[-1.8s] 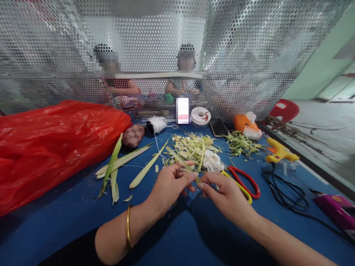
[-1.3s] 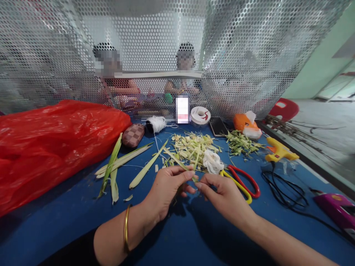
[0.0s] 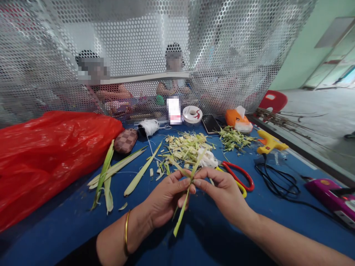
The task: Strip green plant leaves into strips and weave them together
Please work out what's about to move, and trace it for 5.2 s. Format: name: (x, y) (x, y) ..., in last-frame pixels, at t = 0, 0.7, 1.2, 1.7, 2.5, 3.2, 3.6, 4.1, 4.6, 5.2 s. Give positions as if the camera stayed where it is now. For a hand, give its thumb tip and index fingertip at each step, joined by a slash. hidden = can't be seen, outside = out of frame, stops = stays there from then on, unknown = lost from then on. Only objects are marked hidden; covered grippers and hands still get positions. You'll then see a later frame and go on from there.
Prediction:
woven green leaf strips: (191, 178) (188, 176) (187, 176) (191, 180) (192, 188) (184, 188) (176, 181) (175, 178) (182, 188) (187, 184)
left hand: (193, 180)/(190, 177) (190, 175)/(188, 177) (188, 174)/(185, 176) (194, 181)/(189, 178) (197, 186)/(199, 190) (191, 178)/(193, 183) (184, 170)/(186, 172) (179, 169)/(181, 169) (190, 177)/(189, 178) (189, 178)/(189, 180)
right hand: (194, 180)/(195, 188) (198, 169)/(195, 181) (192, 177)/(194, 180) (192, 180)/(195, 185) (207, 164)/(206, 160) (190, 209)/(183, 204) (188, 204)/(185, 200) (187, 202)/(185, 199) (186, 208)/(179, 209) (196, 179)/(194, 174)

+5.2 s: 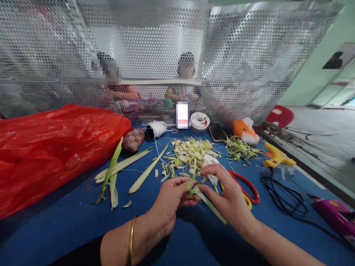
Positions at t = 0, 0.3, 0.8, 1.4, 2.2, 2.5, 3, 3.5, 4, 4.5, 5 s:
woven green leaf strips: (194, 188) (186, 184) (194, 188) (196, 190) (197, 191) (199, 186) (195, 180) (197, 181) stops
left hand: (196, 182)/(196, 184) (191, 179)/(192, 179) (201, 182)/(203, 185) (206, 187)/(204, 189) (204, 188)/(203, 190) (201, 192)/(205, 185) (200, 186)/(198, 186) (201, 186)/(199, 184) (200, 189)/(192, 187) (204, 187)/(200, 188) (202, 186)/(201, 188)
right hand: (203, 184)/(202, 178) (201, 189)/(190, 188) (198, 187)/(203, 194) (198, 189)/(204, 187) (200, 184)/(206, 189) (202, 181)/(207, 186) (207, 184)/(201, 180) (205, 184)/(211, 193) (205, 188)/(210, 196) (202, 183)/(211, 182) (203, 182)/(206, 182)

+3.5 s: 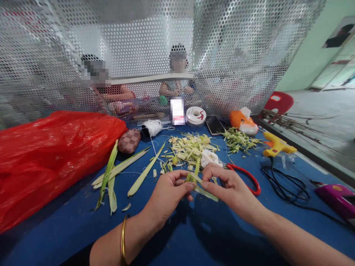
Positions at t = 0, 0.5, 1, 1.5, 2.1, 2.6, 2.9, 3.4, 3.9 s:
woven green leaf strips: (194, 180) (195, 181) (196, 180) (195, 179) (194, 179) (196, 183) (196, 184) (190, 176) (188, 175)
left hand: (198, 184)/(197, 181) (197, 186)/(190, 185) (202, 185)/(198, 186) (199, 184)/(198, 186) (200, 183)/(198, 185) (205, 192)/(204, 190) (208, 193)/(204, 193) (198, 178)/(195, 185) (195, 178)/(191, 183)
right hand: (202, 182)/(208, 190) (203, 186)/(208, 193) (199, 180)/(209, 179) (199, 181)/(203, 180) (199, 182)/(202, 183) (198, 181)/(204, 184) (196, 183)/(204, 187) (197, 177)/(202, 188) (197, 180)/(207, 195)

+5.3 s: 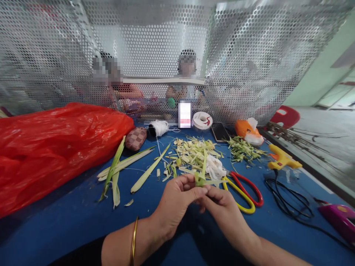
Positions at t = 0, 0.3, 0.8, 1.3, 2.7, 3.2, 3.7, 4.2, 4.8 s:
woven green leaf strips: (200, 181) (194, 175) (199, 181) (212, 210) (202, 193) (204, 198) (205, 197) (195, 179) (197, 180)
left hand: (209, 189)/(205, 187) (201, 179)/(200, 176) (202, 188)/(204, 182) (216, 214)/(213, 223) (206, 185)/(209, 197) (217, 210)/(209, 211) (218, 207)/(212, 213) (205, 183)/(206, 184) (208, 187)/(209, 182)
right hand: (195, 194)/(201, 210) (195, 202)/(202, 217) (210, 198)/(206, 192) (206, 194)/(209, 198) (211, 169)/(209, 172) (207, 180)/(213, 190) (208, 178)/(214, 189) (209, 173)/(206, 177) (196, 196)/(198, 208)

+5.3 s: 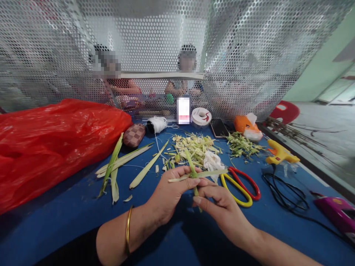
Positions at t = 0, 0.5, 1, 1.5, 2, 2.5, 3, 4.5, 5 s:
woven green leaf strips: (194, 175) (188, 168) (194, 175) (192, 178) (202, 187) (203, 189) (203, 191) (195, 177) (195, 179)
left hand: (203, 179)/(201, 174) (198, 173)/(192, 168) (200, 178)/(196, 176) (199, 175)/(195, 175) (205, 180)/(205, 193) (204, 193)/(204, 203) (204, 196)/(204, 204) (199, 172)/(198, 189) (206, 183)/(196, 188)
right hand: (194, 197)/(199, 213) (204, 187)/(208, 198) (203, 185)/(204, 197) (202, 185)/(209, 202) (201, 177)/(207, 187) (204, 177)/(209, 190) (205, 176)/(209, 188) (207, 175)/(209, 184) (202, 189)/(206, 200)

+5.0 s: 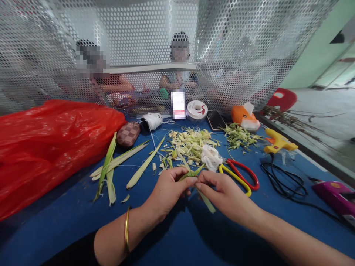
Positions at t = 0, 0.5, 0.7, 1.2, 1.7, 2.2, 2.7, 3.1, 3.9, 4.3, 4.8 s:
woven green leaf strips: (192, 175) (193, 177) (191, 176) (197, 180) (198, 189) (187, 170) (184, 162) (191, 173) (197, 178) (199, 185) (200, 183)
left hand: (202, 179)/(193, 184) (198, 178)/(195, 183) (198, 177)/(193, 182) (203, 179)/(204, 188) (206, 190)/(202, 202) (191, 167)/(196, 170) (190, 166)/(192, 159) (198, 176)/(201, 170) (198, 178)/(200, 179) (204, 188)/(201, 198) (203, 187)/(203, 197)
right hand: (199, 185)/(203, 196) (200, 187)/(205, 198) (198, 184)/(205, 195) (199, 173)/(203, 181) (199, 178)/(200, 185) (221, 160)/(216, 158) (208, 168)/(201, 171) (193, 184)/(194, 195) (205, 168)/(203, 171) (199, 176)/(205, 187) (200, 174)/(207, 185)

